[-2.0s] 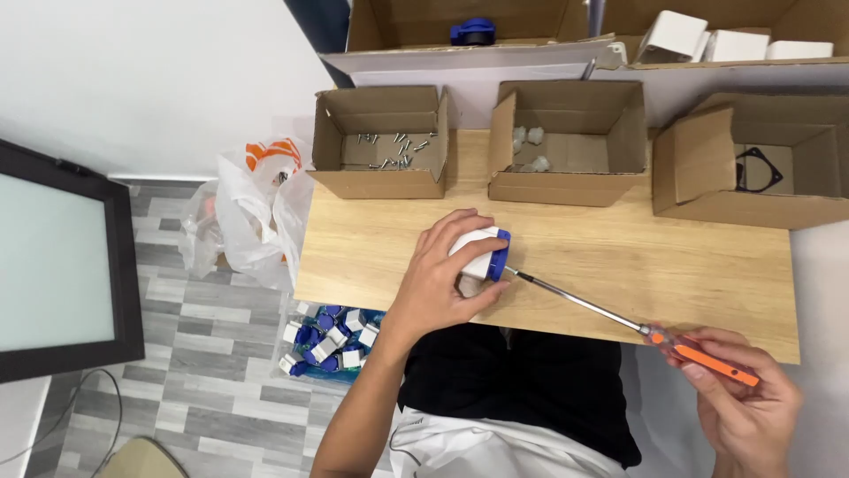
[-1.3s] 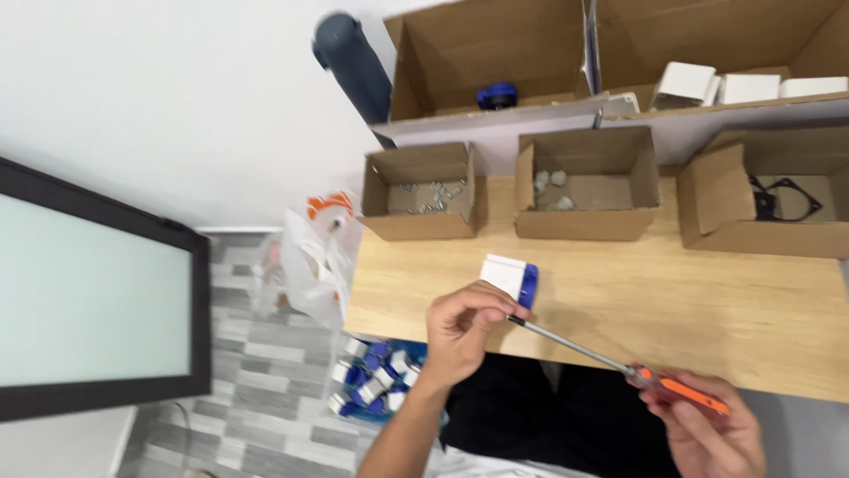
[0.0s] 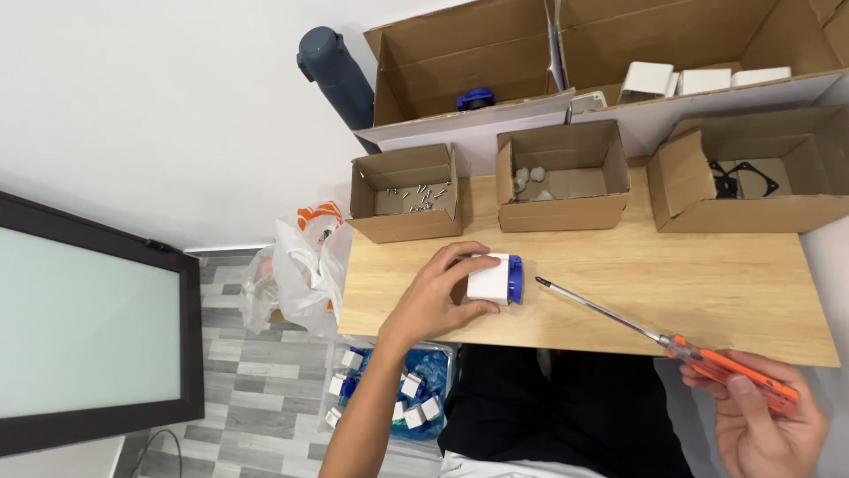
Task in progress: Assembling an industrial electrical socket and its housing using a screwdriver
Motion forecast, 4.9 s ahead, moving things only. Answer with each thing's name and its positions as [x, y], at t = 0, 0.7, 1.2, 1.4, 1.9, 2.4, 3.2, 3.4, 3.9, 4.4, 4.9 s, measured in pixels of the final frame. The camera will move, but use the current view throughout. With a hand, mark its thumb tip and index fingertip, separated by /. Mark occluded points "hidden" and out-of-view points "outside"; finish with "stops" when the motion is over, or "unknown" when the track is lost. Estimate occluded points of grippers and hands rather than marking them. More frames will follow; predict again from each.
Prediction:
orange-handled screwdriver: [670, 343] [660, 339] [653, 336] [657, 341] [659, 334] [644, 321] [630, 302] [626, 299] [632, 297] [634, 312] [632, 306]
white square socket housing: [488, 279] [485, 271] [480, 269] [480, 270] [478, 270] [482, 264] stops
blue flip-lid socket with black back: [515, 279] [511, 273] [503, 270] [503, 271] [500, 271] [507, 265] [507, 265] [504, 265] [503, 262] stops
left hand: [498, 309]/[498, 263] [482, 255]/[491, 252] [514, 291]/[504, 256] [509, 290]/[500, 256] [509, 290]/[499, 258] [514, 283]/[507, 252] [514, 281]/[511, 253] [513, 281]/[508, 253] [509, 279]/[505, 251] stops
right hand: [739, 381]/[736, 357] [732, 361]/[722, 347] [720, 351]/[709, 342] [731, 353]/[718, 348] [732, 339]/[718, 335] [708, 338]/[702, 319] [687, 327]/[681, 314] [682, 316]/[674, 280] [679, 323]/[682, 312] [686, 318]/[678, 305] [682, 301]/[670, 287]

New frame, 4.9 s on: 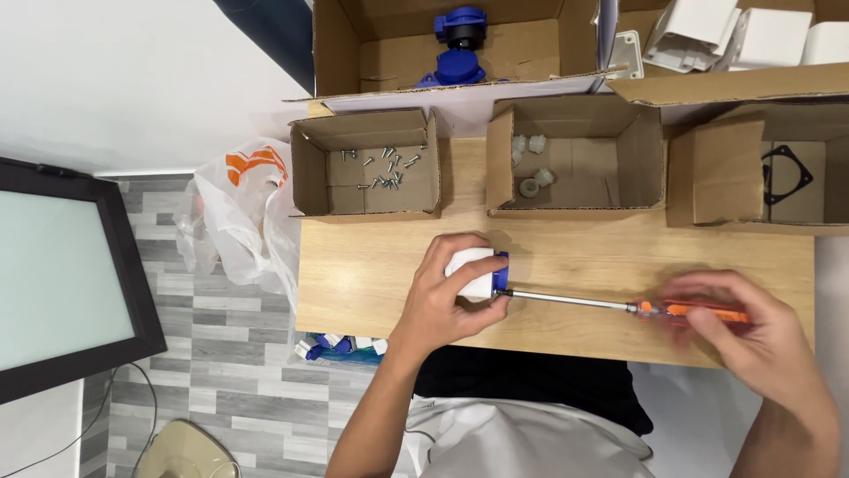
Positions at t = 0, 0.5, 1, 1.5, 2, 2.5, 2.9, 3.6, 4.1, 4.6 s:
orange-handled screwdriver: [633, 307] [641, 312] [639, 313] [633, 312] [641, 316] [646, 320] [640, 319] [648, 308] [661, 285] [647, 275]
white square socket housing: [471, 272] [475, 277] [474, 279] [478, 278] [477, 281] [476, 280] [472, 277] [493, 298] stops
blue flip-lid socket with black back: [500, 272] [503, 277] [504, 278] [506, 279] [505, 281] [504, 279] [501, 275] [522, 295] stops
left hand: [505, 288]/[504, 261] [507, 290]/[506, 265] [509, 292]/[506, 265] [508, 292]/[510, 265] [507, 292]/[507, 266] [507, 292]/[507, 264] [504, 287]/[502, 259] [489, 333]/[501, 255] [448, 258]/[452, 256] [482, 267]/[473, 232]
right hand: [691, 311]/[678, 290] [694, 348]/[709, 342] [699, 330]/[692, 314] [706, 310]/[671, 314] [692, 358]/[710, 332] [698, 358]/[713, 350] [705, 330]/[688, 318] [718, 338]/[718, 319] [734, 321]/[737, 303] [691, 311]/[701, 294]

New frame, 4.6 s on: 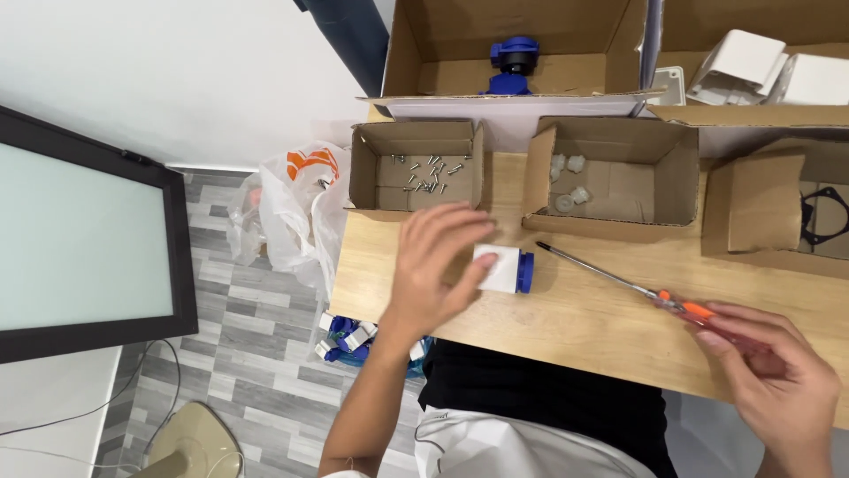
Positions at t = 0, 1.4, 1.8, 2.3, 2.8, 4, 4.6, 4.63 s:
orange-handled screwdriver: [659, 297] [625, 275] stops
white square socket housing: [496, 268] [497, 289] [489, 278] stops
blue flip-lid socket with black back: [525, 272] [572, 326] [595, 362] [614, 369] [642, 375] [690, 381] [801, 144] outside
left hand: [495, 259]/[491, 228] [529, 318]/[523, 273] [573, 373]/[598, 328] [579, 366]/[590, 354] [597, 352]/[581, 347] [786, 272]/[805, 247] [702, 253]/outside [700, 236]/outside
right hand: [701, 336]/[711, 319] [560, 337]/[571, 275] [587, 347]/[591, 285] [602, 342]/[599, 284] [611, 333]/[606, 277] [641, 325]/[615, 265] [835, 111]/outside [824, 106]/outside

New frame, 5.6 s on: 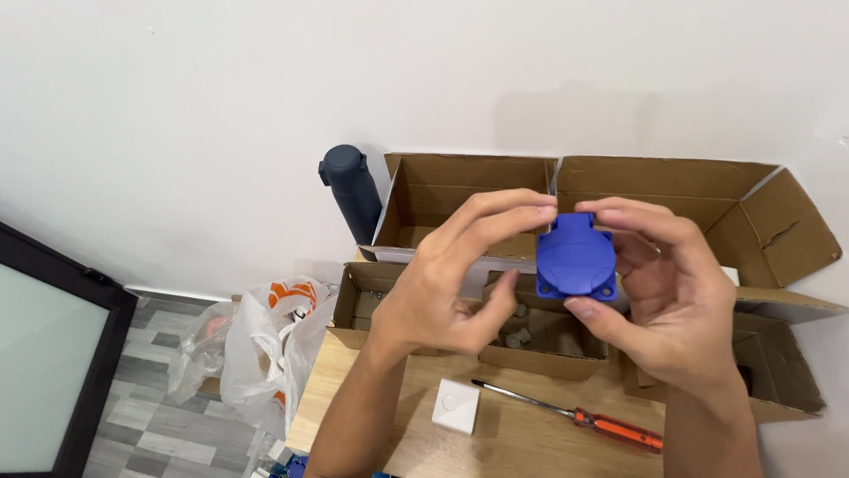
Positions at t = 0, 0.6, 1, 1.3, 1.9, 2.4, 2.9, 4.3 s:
blue flip-lid socket with black back: [576, 259] [555, 273] [543, 288] [533, 283] [497, 278] [495, 279] [523, 273] [526, 265]
left hand: [507, 270]/[546, 214] [558, 334]/[552, 221] [551, 358]/[541, 239] [542, 349]/[533, 233] [488, 242]/[505, 226] [488, 242]/[503, 229] [541, 320]/[539, 232] [512, 287]/[540, 230]
right hand: [574, 302]/[610, 220] [556, 319]/[588, 216] [540, 317]/[564, 233] [537, 310]/[551, 241] [513, 323]/[516, 259] [512, 326]/[522, 253] [537, 305]/[556, 236] [545, 278]/[568, 242]

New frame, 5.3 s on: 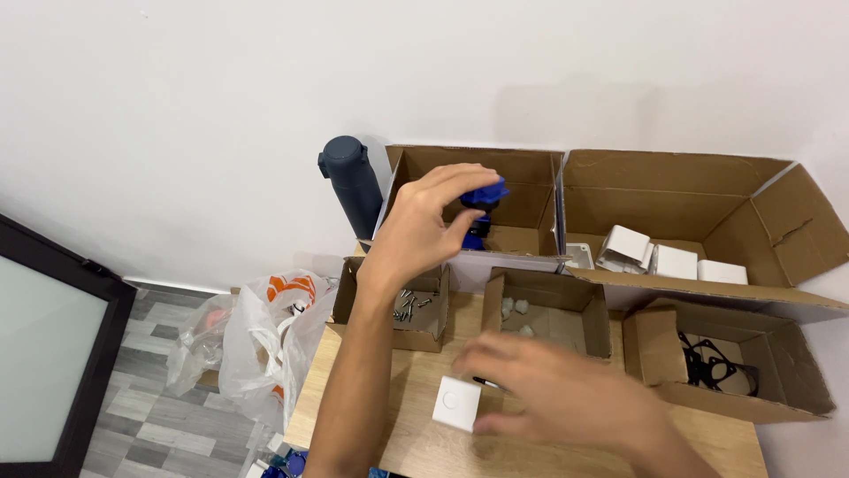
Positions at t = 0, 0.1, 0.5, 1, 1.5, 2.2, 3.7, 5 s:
white square socket housing: [456, 402] [456, 402] [454, 408] [564, 286] [573, 253] [557, 259] [582, 246] [564, 244]
blue flip-lid socket with black back: [483, 195] [477, 206] [473, 223] stops
left hand: [473, 212]/[499, 180] [480, 212]/[491, 180] [488, 204]/[489, 183] [493, 231]/[530, 198] [514, 286]/[554, 224] [541, 272]/[544, 206] [543, 286]/[564, 226] [563, 284]/[559, 203]
right hand: [477, 432]/[454, 378] [459, 446]/[440, 393] [473, 432]/[444, 406] [544, 334]/[568, 251] [589, 297]/[590, 190] [562, 315]/[589, 225] [574, 275]/[581, 185] [573, 294]/[585, 203]

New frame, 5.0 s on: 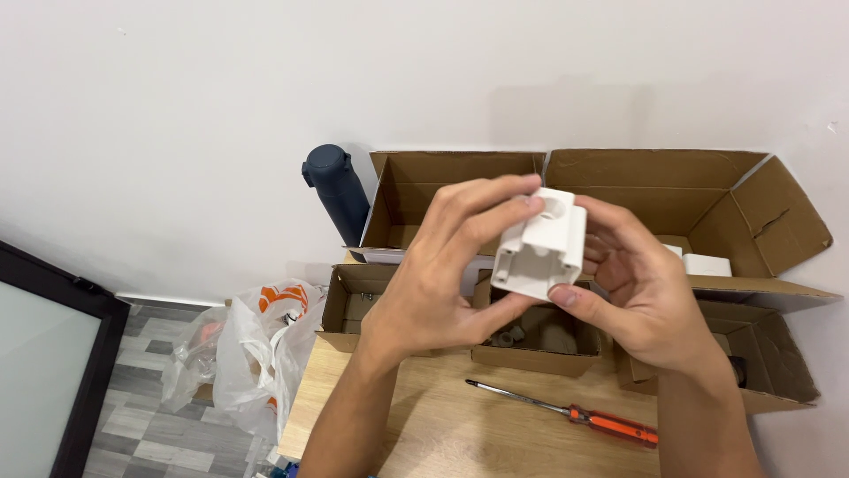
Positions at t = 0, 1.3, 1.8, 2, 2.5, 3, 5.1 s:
white square socket housing: [540, 246] [618, 241] hidden hidden hidden hidden hidden
left hand: [544, 285]/[534, 205] [592, 356]/[598, 234] [602, 334]/[557, 207] [574, 282]/[521, 191] [295, 255]/[246, 232] [189, 417]/[177, 412] outside/[336, 466]
right hand: [557, 294]/[565, 203] [618, 218]/[621, 177] unknown

